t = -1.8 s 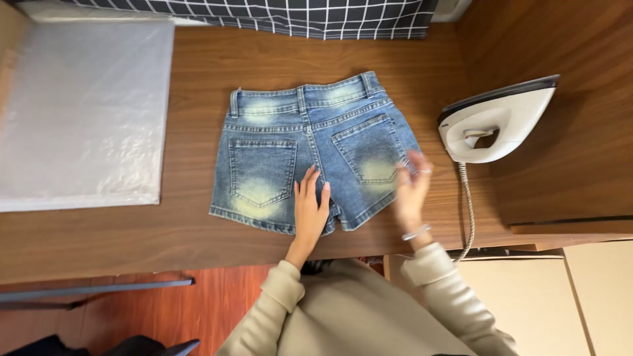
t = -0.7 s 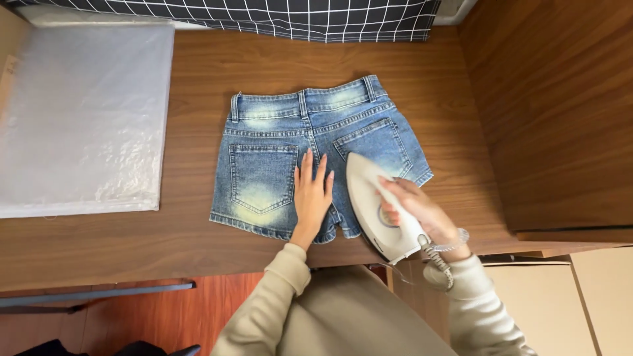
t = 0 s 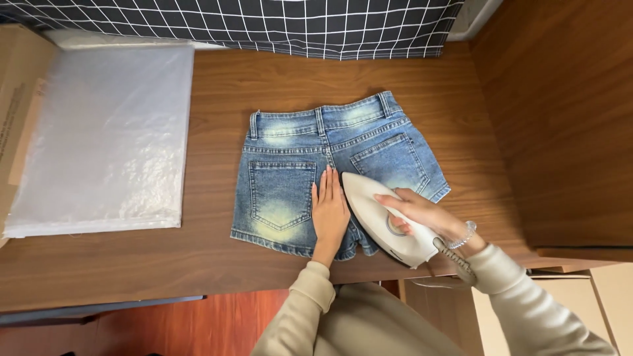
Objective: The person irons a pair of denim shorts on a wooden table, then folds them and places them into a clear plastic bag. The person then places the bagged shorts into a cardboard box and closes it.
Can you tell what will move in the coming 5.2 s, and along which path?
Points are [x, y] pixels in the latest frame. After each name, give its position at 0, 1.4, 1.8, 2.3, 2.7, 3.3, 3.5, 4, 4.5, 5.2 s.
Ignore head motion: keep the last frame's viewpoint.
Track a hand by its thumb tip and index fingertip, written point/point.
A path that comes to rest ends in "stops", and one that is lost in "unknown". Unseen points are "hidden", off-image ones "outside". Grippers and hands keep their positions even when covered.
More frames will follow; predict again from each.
white clothes iron: [388, 220] [376, 191] [393, 212] [408, 227] [412, 227] [417, 231] [409, 229] [413, 234] [413, 235] [405, 210]
left hand: [340, 191]/[336, 170] [337, 187]/[333, 167] [338, 186]/[334, 167] [341, 186]/[337, 167] [348, 185]/[339, 165] [345, 183]/[337, 164] [344, 183]/[336, 165] [346, 184]/[337, 165] [345, 183]/[336, 163] [353, 175]/[342, 162]
right hand: [373, 197]/[383, 212] [353, 164]/[349, 147] [366, 191]/[358, 172] [381, 217]/[367, 196] [378, 216]/[367, 194] [391, 228]/[372, 207] [382, 219]/[368, 196] [388, 230]/[374, 207] [390, 232]/[375, 208] [371, 195]/[362, 173]

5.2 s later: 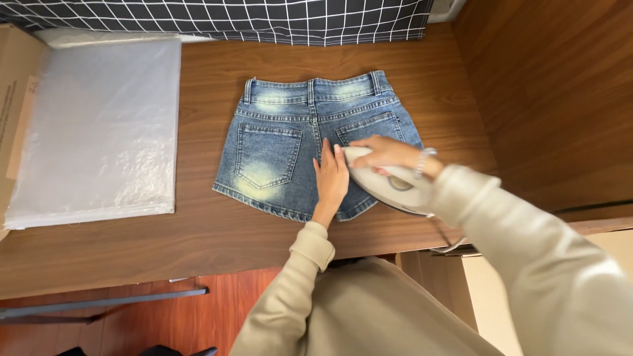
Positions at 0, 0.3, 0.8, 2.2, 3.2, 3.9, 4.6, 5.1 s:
white clothes iron: [390, 181] [381, 198] [378, 179] [439, 191] [415, 176] [410, 187] [403, 148] [407, 150]
blue denim shorts: [318, 146] [318, 146] [318, 146] [310, 144] [308, 139] [307, 158] [310, 149] [309, 151]
left hand: [338, 149]/[329, 139] [315, 150]/[314, 140] [326, 157]/[325, 143] [360, 168]/[355, 152] [382, 153]/[382, 135] [373, 155]/[372, 140] [369, 150]/[370, 133] [369, 151]/[370, 134]
right hand: [355, 167]/[348, 148] [355, 185]/[350, 165] [349, 162]/[350, 146] [425, 167]/[430, 140] [403, 147]/[410, 129] [398, 159]/[407, 136] [400, 113]/[409, 101] [406, 116]/[412, 104]

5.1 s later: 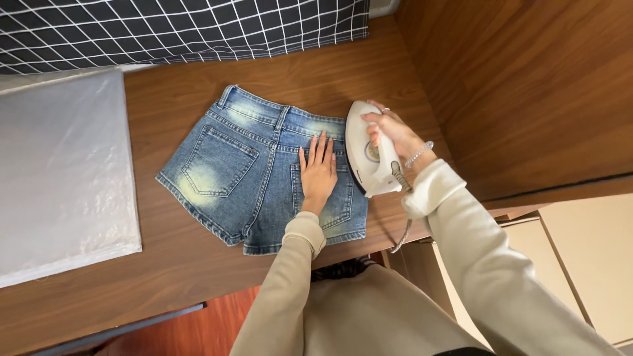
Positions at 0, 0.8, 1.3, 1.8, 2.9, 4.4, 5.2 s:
white clothes iron: [371, 149] [344, 156] [343, 134] [344, 131] [319, 155] [311, 137] [319, 154]
left hand: [334, 155]/[333, 138] [300, 144]/[297, 126] [298, 139]/[296, 122] [298, 136]/[295, 119] [286, 130]/[280, 117] [269, 125]/[272, 114] [271, 146]/[267, 126]
right hand: [363, 117]/[369, 102] [329, 123]/[340, 109] [330, 99]/[341, 88] [327, 96]/[336, 84] [298, 128]/[306, 108] [290, 107]/[304, 91] [297, 138]/[292, 116]

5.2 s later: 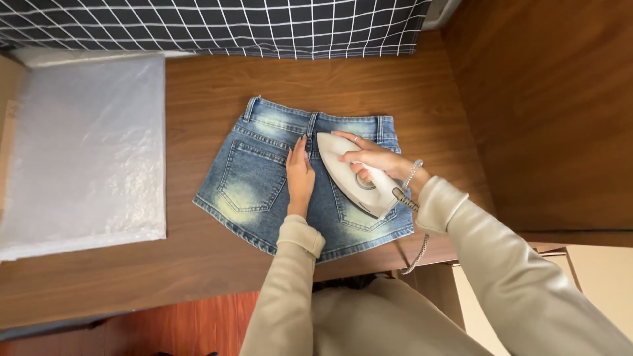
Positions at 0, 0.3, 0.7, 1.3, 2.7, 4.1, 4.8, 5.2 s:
white clothes iron: [358, 176] [363, 196] [368, 194] [381, 211] [379, 226] [361, 251] [364, 228] [415, 226]
blue denim shorts: [304, 179] [304, 180] [304, 180] [307, 180] [307, 182] [315, 189] [309, 187] [308, 187]
left hand: [304, 156]/[304, 137] [305, 155]/[305, 138] [307, 151]/[305, 136] [308, 154]/[309, 140] [302, 184]/[308, 170] [315, 197]/[308, 176] [331, 196]/[326, 178] [348, 199]/[338, 178]
right hand: [339, 159]/[335, 134] [345, 187]/[333, 161] [348, 181]/[339, 154] [361, 200]/[345, 174] [362, 230]/[332, 207] [350, 268]/[317, 246] [344, 205]/[348, 177] [399, 204]/[404, 177]

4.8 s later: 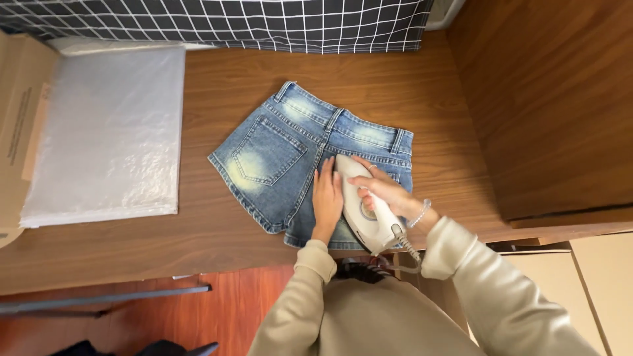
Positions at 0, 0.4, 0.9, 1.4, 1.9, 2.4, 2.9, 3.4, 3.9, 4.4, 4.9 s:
white clothes iron: [367, 205] [415, 203] [379, 188] [366, 151] [371, 155] [401, 181] [406, 166] [413, 172] [419, 183] [438, 186] [328, 168]
blue denim shorts: [315, 168] [315, 168] [315, 168] [315, 168] [315, 168] [314, 167] [315, 166] [317, 165] [316, 154] [319, 161] [319, 161]
left hand: [336, 174]/[333, 158] [353, 179]/[344, 160] [335, 150]/[333, 137] [335, 158]/[340, 140] [341, 156]/[341, 139] [372, 160]/[371, 145] [374, 161]/[374, 144] [375, 159]/[374, 143] [372, 136]/[368, 121] [382, 136]/[382, 141] [344, 135]/[340, 149]
right hand: [349, 181]/[353, 158] [401, 181]/[406, 158] [363, 167]/[370, 144] [355, 114]/[372, 106] [372, 115]/[385, 111] [398, 144]/[415, 136] [406, 130]/[421, 123] [414, 140]/[425, 130] [414, 151]/[427, 139] [431, 150]/[448, 136] [362, 106]/[352, 118]

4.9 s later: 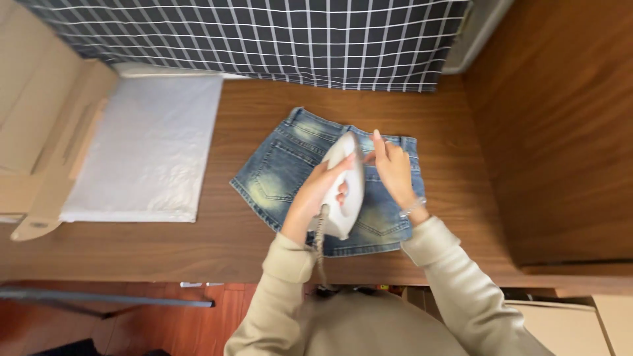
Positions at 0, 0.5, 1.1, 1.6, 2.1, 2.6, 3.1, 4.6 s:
white clothes iron: [339, 186] [291, 184] [326, 161] [323, 179] [321, 154] [311, 160] [303, 176] [298, 188]
blue denim shorts: [332, 183] [334, 182] [343, 196] [344, 199] [344, 199] [344, 199] [346, 201] [337, 186]
left hand: [356, 157]/[351, 170] [306, 171]/[302, 175] [336, 138]/[330, 149] [333, 159]/[327, 174] [325, 127]/[320, 141] [318, 134]/[315, 148] [328, 152]/[318, 165] [307, 164]/[302, 178]
right hand: [375, 133]/[366, 143] [344, 183]/[349, 161] [352, 194]/[351, 170] [350, 185]/[356, 169] [352, 180]/[356, 169] [355, 178]/[356, 169] [337, 185]/[334, 168] [329, 169]/[328, 154]

